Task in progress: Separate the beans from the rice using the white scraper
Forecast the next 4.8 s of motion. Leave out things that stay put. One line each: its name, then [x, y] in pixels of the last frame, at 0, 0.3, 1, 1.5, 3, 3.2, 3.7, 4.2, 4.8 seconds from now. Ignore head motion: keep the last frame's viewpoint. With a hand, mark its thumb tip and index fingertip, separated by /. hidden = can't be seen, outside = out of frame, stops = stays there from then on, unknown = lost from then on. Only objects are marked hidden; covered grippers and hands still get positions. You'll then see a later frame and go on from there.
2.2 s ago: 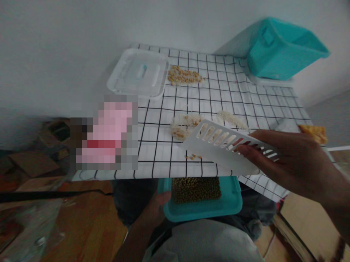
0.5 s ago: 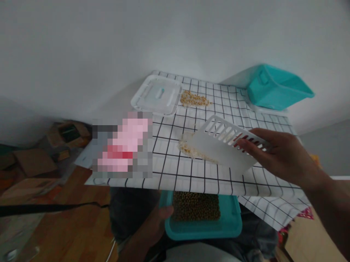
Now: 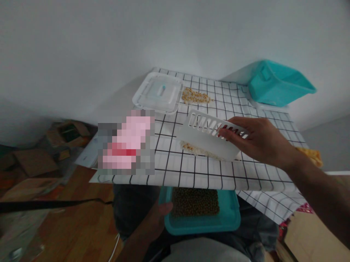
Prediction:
white slotted scraper: [211, 136] [212, 140] [215, 156] [216, 154] [214, 176] [210, 154] [233, 124] [221, 124] [222, 138]
right hand: [225, 133]/[227, 136] [224, 141]/[224, 141] [227, 160]/[227, 157] [230, 158]/[230, 156] [228, 183]/[223, 179] [222, 159]/[223, 163] [250, 121]/[246, 123] [234, 119]/[232, 123] [239, 134]/[235, 136]

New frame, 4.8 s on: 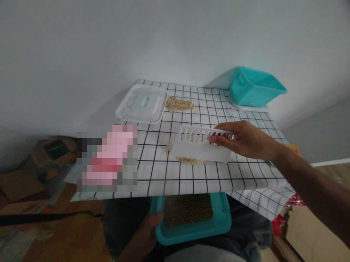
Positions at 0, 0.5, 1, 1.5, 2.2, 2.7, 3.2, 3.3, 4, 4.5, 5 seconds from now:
white slotted scraper: [201, 144] [197, 145] [162, 158] [191, 174] [216, 160] [207, 164] [207, 173] [209, 173] [214, 180] [215, 186] [212, 179]
teal tub of beans: [191, 218] [188, 216] [183, 217] [179, 216] [182, 217] [191, 218] stops
left hand: [165, 211]/[173, 200] [162, 209]/[171, 199] [155, 212]/[167, 199] [152, 212]/[158, 215] [152, 213]/[159, 217] [160, 213]/[170, 209] [161, 212]/[169, 206] [163, 212]/[172, 206] [163, 212]/[170, 212] [162, 212]/[171, 208] [162, 212]/[167, 220]
right hand: [214, 140]/[213, 141] [211, 144]/[209, 146] [177, 162]/[176, 161] [205, 180]/[199, 177] [229, 169]/[227, 164] [220, 169]/[216, 165] [222, 180]/[215, 176] [223, 182]/[217, 176] [230, 190]/[222, 184] [231, 197]/[223, 190] [227, 191]/[220, 183]

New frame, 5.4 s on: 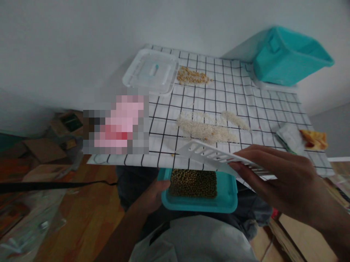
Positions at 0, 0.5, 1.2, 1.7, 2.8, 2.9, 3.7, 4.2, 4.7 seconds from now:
white slotted scraper: [223, 159] [208, 150] [195, 160] [241, 155] [243, 137] [245, 140] [247, 154] [251, 162] [253, 163]
teal tub of beans: [197, 190] [197, 190] [194, 191] [192, 189] [202, 191] [203, 191] [207, 192] [209, 192] [211, 193]
left hand: [170, 183]/[181, 175] [169, 184]/[179, 176] [167, 184]/[176, 176] [165, 182]/[176, 177] [176, 184]/[185, 179] [176, 184]/[186, 178] [181, 185]/[192, 179] [181, 184]/[192, 180] [184, 185]/[191, 187]
right hand: [237, 171]/[231, 164] [220, 159]/[223, 160] [213, 174]/[207, 167] [263, 166]/[259, 157] [264, 141]/[260, 140] [263, 144]/[258, 143] [267, 165]/[261, 158] [269, 172]/[262, 165] [270, 173]/[264, 167]

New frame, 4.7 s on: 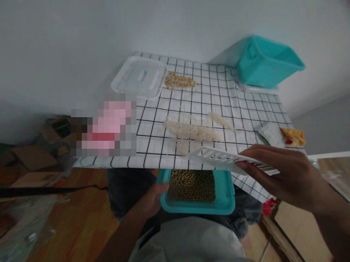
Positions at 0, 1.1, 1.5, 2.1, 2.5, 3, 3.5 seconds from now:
white slotted scraper: [230, 160] [211, 105] [236, 120] [233, 128] [233, 133] [234, 133] [234, 140]
left hand: [170, 185]/[178, 187] [170, 184]/[181, 175] [171, 186]/[182, 175] [173, 187]/[183, 177] [174, 186]/[183, 179] stops
right hand: [244, 169]/[239, 163] [224, 97]/[224, 104] [252, 113]/[250, 115] [250, 122]/[246, 124] [250, 129]/[247, 129] [251, 130]/[249, 130] [249, 139]/[245, 137]

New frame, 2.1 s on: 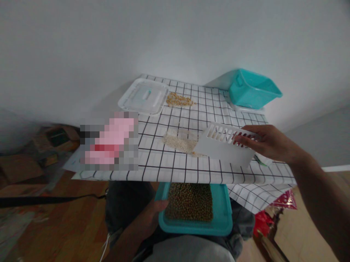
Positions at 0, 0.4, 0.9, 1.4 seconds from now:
white slotted scraper: [225, 144] [225, 149] [227, 149] [226, 155]
right hand: [239, 140]/[236, 141] [239, 146]/[237, 145] [240, 147]/[239, 147] [239, 155]/[236, 153]

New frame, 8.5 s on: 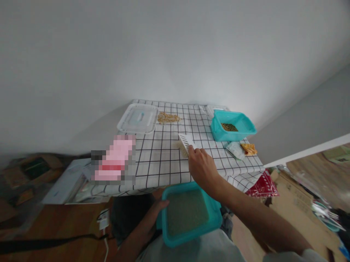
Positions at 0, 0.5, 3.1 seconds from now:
white slotted scraper: [186, 143] [192, 144] [174, 141]
teal tub of rice: [189, 213] [190, 207] [192, 196]
left hand: [169, 198]/[174, 194] [172, 192]/[175, 190] [170, 183]/[173, 182]
right hand: [196, 155]/[189, 151] [200, 159]/[195, 156] [192, 148]/[182, 142]

